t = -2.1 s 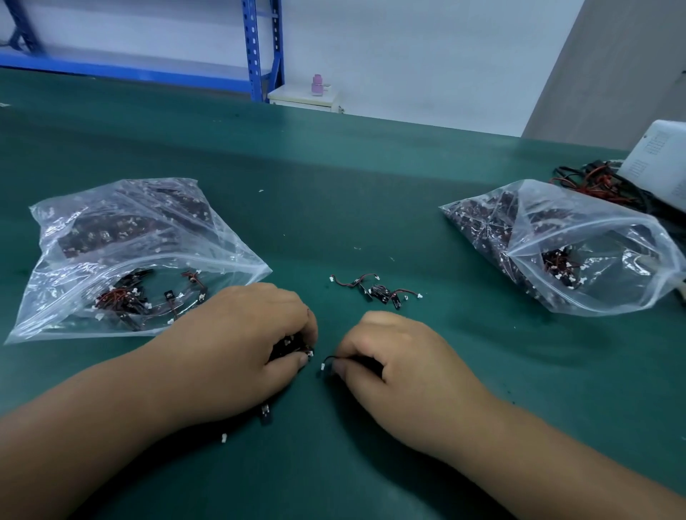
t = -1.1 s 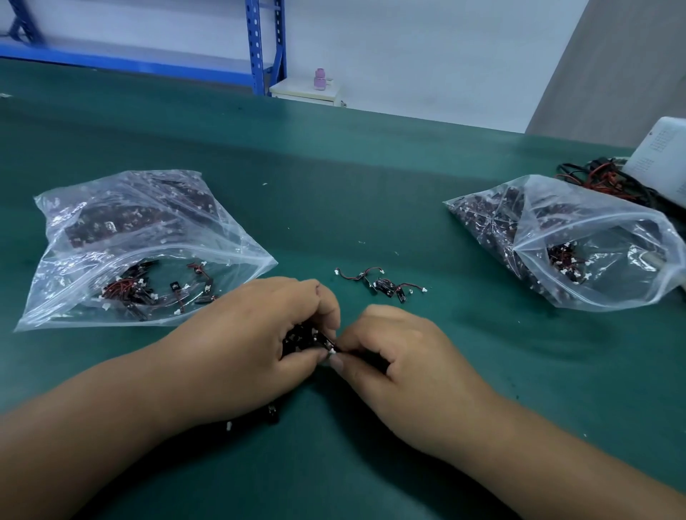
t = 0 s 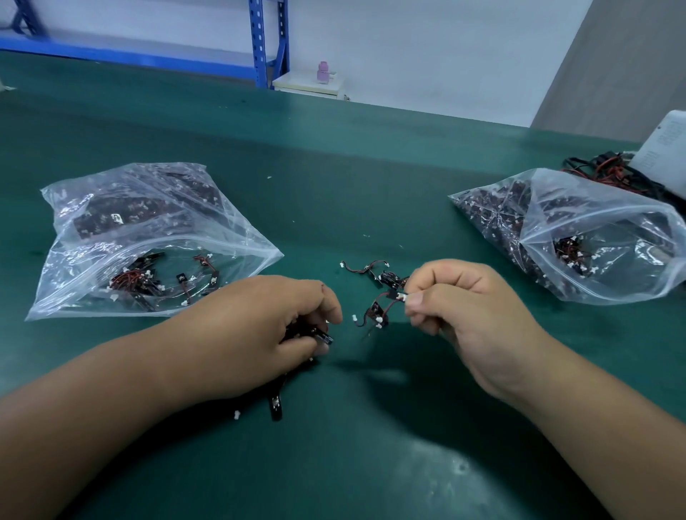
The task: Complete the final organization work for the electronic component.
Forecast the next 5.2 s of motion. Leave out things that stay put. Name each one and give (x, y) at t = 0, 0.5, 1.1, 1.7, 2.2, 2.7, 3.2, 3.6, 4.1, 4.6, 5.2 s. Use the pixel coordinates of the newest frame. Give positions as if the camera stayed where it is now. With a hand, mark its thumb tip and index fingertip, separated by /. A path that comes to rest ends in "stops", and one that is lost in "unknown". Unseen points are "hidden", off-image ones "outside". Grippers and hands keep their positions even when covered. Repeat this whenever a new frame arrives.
small black board with wire lead: (384, 308) (408, 296) (394, 296) (400, 308) (416, 293) (424, 272) (407, 338) (409, 324) (415, 318) stops
small black board with wire lead: (372, 316) (396, 313) (377, 320) (338, 308) (344, 309) (350, 325) stops
left hand: (326, 345)/(338, 325) (297, 334)/(330, 330) (342, 325)/(364, 301) (327, 314)/(346, 293) (338, 319)/(355, 305) (333, 343)/(331, 317) (316, 334)/(322, 314) (319, 326)/(316, 326) (339, 333)/(332, 327) (344, 345)/(362, 307) (344, 374)/(361, 279)
right hand: (406, 307)/(409, 318) (437, 294)/(432, 298) (417, 297)/(419, 305) (415, 298)/(415, 309) (429, 280)/(432, 288) (434, 273)/(443, 286) (427, 303)/(430, 307) (406, 328)/(424, 333) (427, 290)/(432, 298) (403, 277)/(401, 280) (411, 271)/(413, 265)

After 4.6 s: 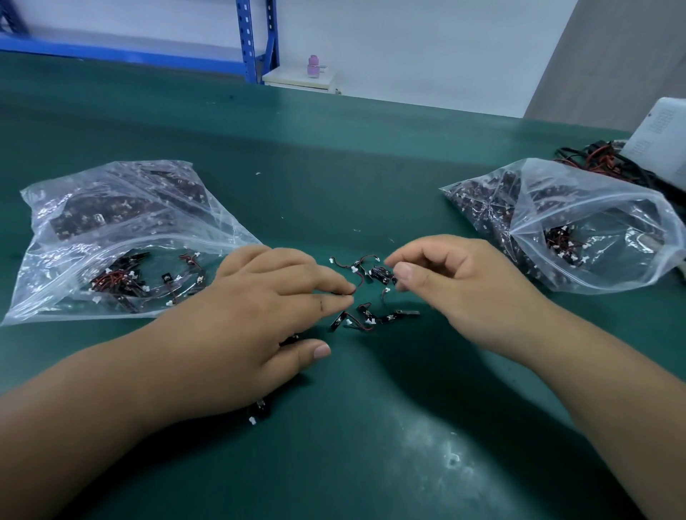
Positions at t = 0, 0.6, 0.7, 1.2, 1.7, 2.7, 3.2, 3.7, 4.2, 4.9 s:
small cluster of wired circuit boards: (377, 273) (377, 273) (377, 273) (377, 273) (357, 276) (465, 259) (447, 257) (502, 255) (576, 253) (561, 241)
left hand: (331, 342)/(351, 303) (331, 371)/(348, 274) (326, 382)/(338, 288) (323, 358)/(316, 318) (318, 356)/(319, 310) (325, 353)/(338, 311) (323, 354)/(339, 310) (325, 355)/(340, 311) (333, 353)/(343, 318) (313, 368)/(328, 316)
right hand: (392, 272)/(389, 274) (400, 265)/(403, 259) (414, 256)/(417, 257) (379, 365)/(388, 245) (329, 278)/(333, 252) (449, 239)/(441, 227) (413, 217)/(424, 235) (403, 254)/(408, 267) (566, 239)/(563, 258) (568, 204)/(567, 233)

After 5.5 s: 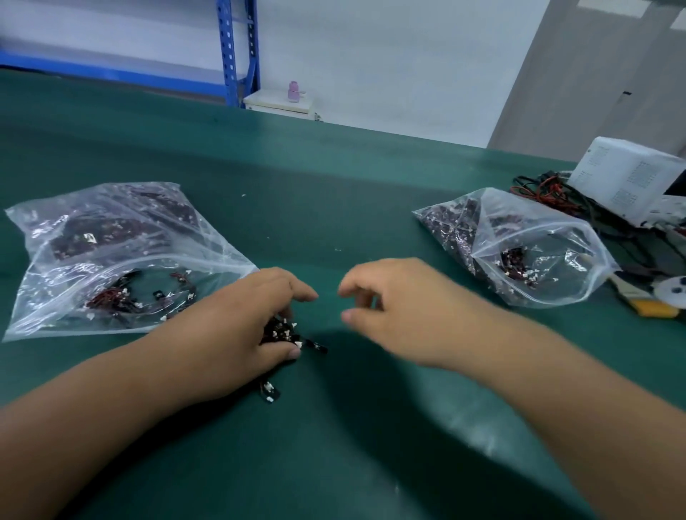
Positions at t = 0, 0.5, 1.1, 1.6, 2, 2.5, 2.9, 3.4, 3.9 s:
bunch of small wired circuit boards: (281, 335) (275, 342) (286, 341) (284, 345) (283, 346) (290, 348) (287, 345) (281, 349) (280, 353)
small black board with wire lead: hidden hidden (304, 319) (315, 315) (326, 308) (325, 306) (342, 292) (376, 268) (383, 273)
small black board with wire lead: hidden hidden hidden hidden hidden hidden hidden (357, 274) (346, 305)
left hand: (302, 355)/(321, 300) (291, 333)/(292, 329) (301, 331)/(301, 318) (292, 327)/(288, 328) (291, 337)/(289, 331) (309, 334)/(320, 316) (296, 328)/(307, 323) (293, 316)/(297, 319) (300, 335)/(308, 331)
right hand: (337, 316)/(337, 302) (290, 332)/(293, 330) (313, 311)/(317, 319) (329, 305)/(331, 316) (339, 298)/(339, 311) (335, 302)/(330, 300) (357, 290)/(344, 279) (388, 266)/(376, 256) (385, 256)/(368, 248)

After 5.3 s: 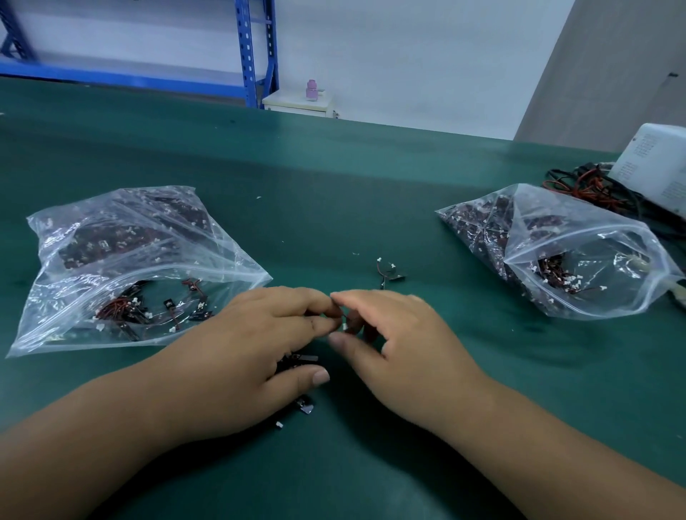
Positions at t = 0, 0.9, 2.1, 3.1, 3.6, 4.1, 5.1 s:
bunch of small wired circuit boards: (294, 363) (291, 356) (283, 358) (283, 352) (292, 346) (292, 347) (301, 373)
small black board with wire lead: (363, 318) (363, 318) (363, 318) (347, 301) (345, 296) stops
small black board with wire lead: hidden (397, 298) (376, 294) stops
small black board with wire lead: hidden hidden hidden hidden hidden (311, 344) (390, 306)
left hand: (329, 374)/(346, 332) (318, 364)/(315, 349) (306, 361)/(298, 363) (311, 339)/(305, 346) (315, 359)/(306, 346) (316, 366)/(311, 341) (320, 381)/(329, 371)
right hand: (331, 327)/(331, 311) (403, 274)/(397, 254) (417, 276)/(411, 282) (348, 329)/(339, 307) (309, 352)/(314, 347) (325, 346)/(323, 347) (394, 297)/(400, 291)

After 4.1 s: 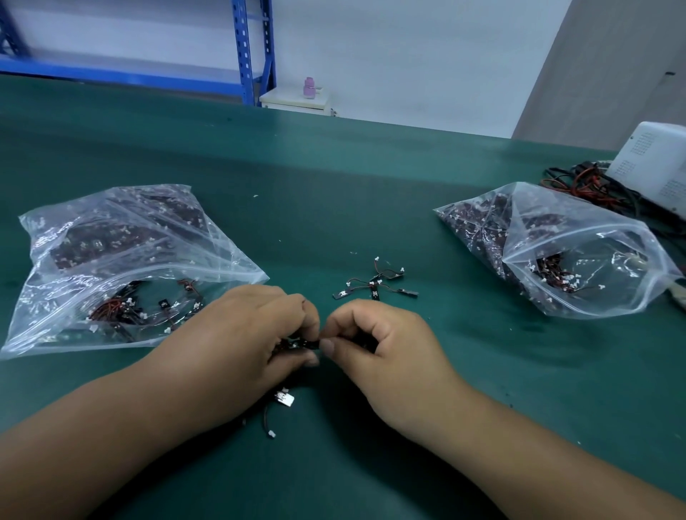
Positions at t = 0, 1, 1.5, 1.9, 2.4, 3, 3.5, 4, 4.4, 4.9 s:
bunch of small wired circuit boards: (289, 347) (298, 373) (302, 371) (302, 365) (300, 365) (300, 364) (298, 366) (297, 368) (289, 369) (299, 359)
small black board with wire lead: (309, 344) (388, 306) (402, 335) (375, 375) (375, 375) (375, 375) (372, 375) (372, 369) (373, 362) (373, 362)
small black board with wire lead: hidden (384, 301) (420, 330) (409, 317) (417, 345) (399, 325) (376, 341) (389, 351) (404, 361) (404, 361)
small black board with wire lead: hidden hidden hidden hidden hidden hidden (323, 372) (333, 370) (413, 288) (413, 384)
small black board with wire lead: hidden hidden hidden hidden hidden hidden hidden hidden (307, 371) (325, 362)
left hand: (313, 366)/(308, 342) (317, 382)/(327, 371) (323, 367)/(316, 372) (314, 366)/(314, 363) (320, 376)/(324, 367) (320, 371)/(314, 366) (310, 372)/(312, 373) (323, 366)/(319, 374) (319, 387)/(312, 364) (328, 364)/(319, 360)
right hand: (322, 346)/(320, 347) (392, 296)/(398, 290) (419, 312)/(405, 312) (411, 301)/(406, 302) (401, 333)/(403, 322) (393, 325)/(409, 330) (369, 377)/(391, 367) (335, 362)/(356, 360) (417, 278)/(435, 296) (373, 312)/(390, 326)

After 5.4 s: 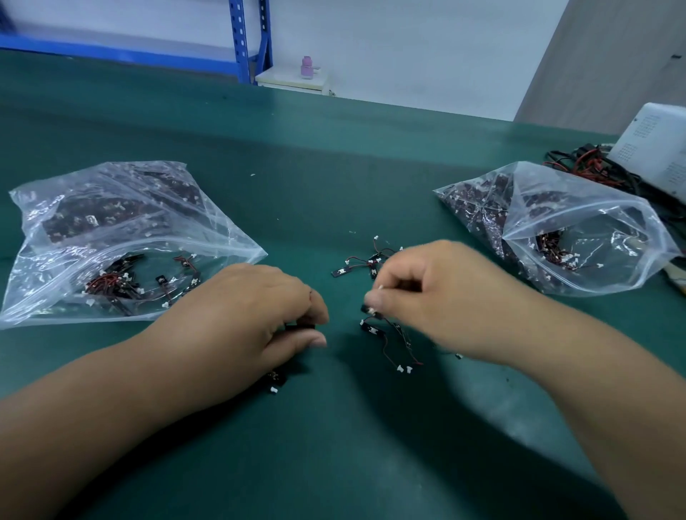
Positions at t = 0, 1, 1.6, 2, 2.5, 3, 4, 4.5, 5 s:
bunch of small wired circuit boards: (293, 329) (296, 323) (272, 320) (276, 319) stops
small black board with wire lead: (435, 333) (435, 333) (435, 333) (435, 333) (450, 332) stops
small black board with wire lead: (412, 353) (412, 353) (412, 353) (412, 353) (412, 353) (410, 354) (426, 342) (426, 342) (429, 328)
small black board with wire lead: (372, 312) hidden (380, 329) stops
small black board with wire lead: hidden (313, 319) (427, 304) (426, 325) (426, 326) (424, 329) (424, 329) (424, 329) (430, 318)
left hand: (325, 336)/(320, 331) (328, 341)/(329, 278) (290, 321)/(292, 313) (286, 319)/(302, 316) (286, 322)/(303, 319) (288, 319)/(306, 317) (287, 322)/(305, 321) stops
right hand: (362, 298)/(382, 310) (320, 310)/(339, 338) (435, 292)/(447, 300) (435, 332)/(452, 319) (436, 323)/(431, 318) (389, 363)/(406, 323) (414, 315)/(423, 306) (441, 331)/(433, 309) (434, 324)/(453, 323)

